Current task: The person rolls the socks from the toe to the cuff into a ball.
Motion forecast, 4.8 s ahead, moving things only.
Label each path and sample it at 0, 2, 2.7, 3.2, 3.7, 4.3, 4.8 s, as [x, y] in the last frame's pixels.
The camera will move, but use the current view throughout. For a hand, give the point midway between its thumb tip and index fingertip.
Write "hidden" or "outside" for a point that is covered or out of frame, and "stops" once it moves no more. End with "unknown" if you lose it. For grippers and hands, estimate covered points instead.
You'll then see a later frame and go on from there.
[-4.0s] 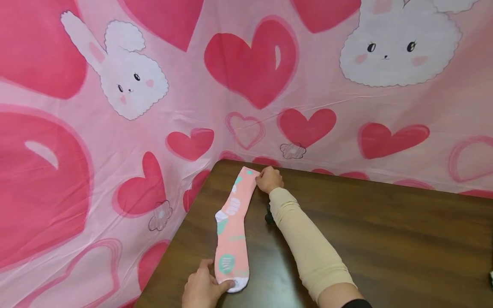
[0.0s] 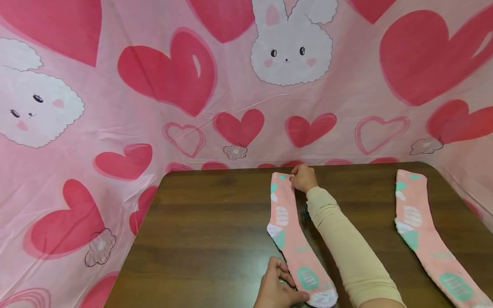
pink sock with mint and white pattern: [421, 235] [421, 235] [421, 235] [417, 236] [420, 236] [413, 235] [386, 231]
right hand: [292, 177] [426, 184] [421, 180] [423, 181] [429, 173] [423, 169] [396, 165]

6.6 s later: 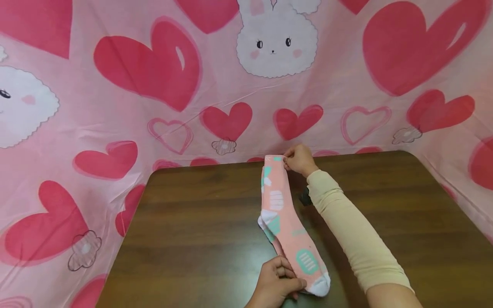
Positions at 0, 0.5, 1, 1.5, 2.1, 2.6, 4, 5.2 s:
pink sock with mint and white pattern: [267, 231] [267, 231] hidden hidden hidden hidden [282, 224] [283, 225]
left hand: [301, 282] [301, 285] [297, 285] [299, 288] [289, 261] [302, 266] [300, 283] [297, 275]
right hand: [284, 160] [281, 167] [281, 170] [285, 167] [309, 169] [325, 239] [319, 280] [302, 262]

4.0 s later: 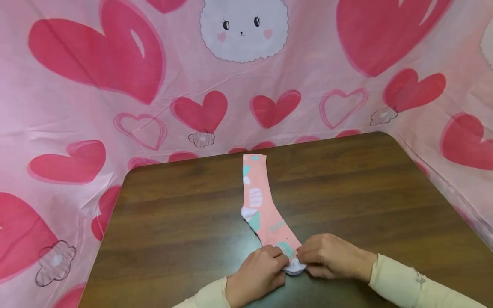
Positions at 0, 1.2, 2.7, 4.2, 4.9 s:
left hand: [284, 273] [280, 266] [273, 260] [267, 263] [263, 247]
right hand: [302, 268] [284, 252] [284, 257] [284, 257] [278, 244]

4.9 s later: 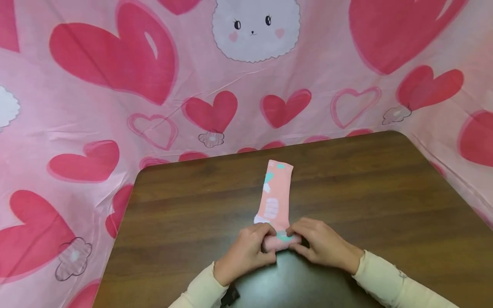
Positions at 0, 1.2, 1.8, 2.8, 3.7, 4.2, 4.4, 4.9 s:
left hand: [274, 247] [273, 240] [269, 241] [275, 234] [280, 246] [277, 249] [277, 241] [273, 238]
right hand: [290, 244] [286, 243] [288, 243] [288, 232] [288, 244] [291, 248] [291, 246] [290, 238]

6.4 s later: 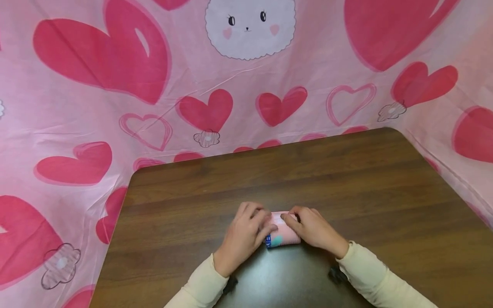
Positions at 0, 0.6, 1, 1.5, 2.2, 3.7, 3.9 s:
pink sock with mint and white pattern: [282, 231] [281, 229] [283, 230] [281, 228] [284, 219] [281, 203] [281, 202]
pink sock with mint and white pattern: [282, 229] [280, 228] [283, 229] [281, 226] [284, 218] [281, 202] [281, 201]
left hand: [274, 224] [277, 235] [277, 244] [274, 235] [280, 222] [269, 202] [270, 203]
right hand: [288, 221] [287, 242] [290, 249] [289, 233] [287, 221] [292, 194] [290, 195]

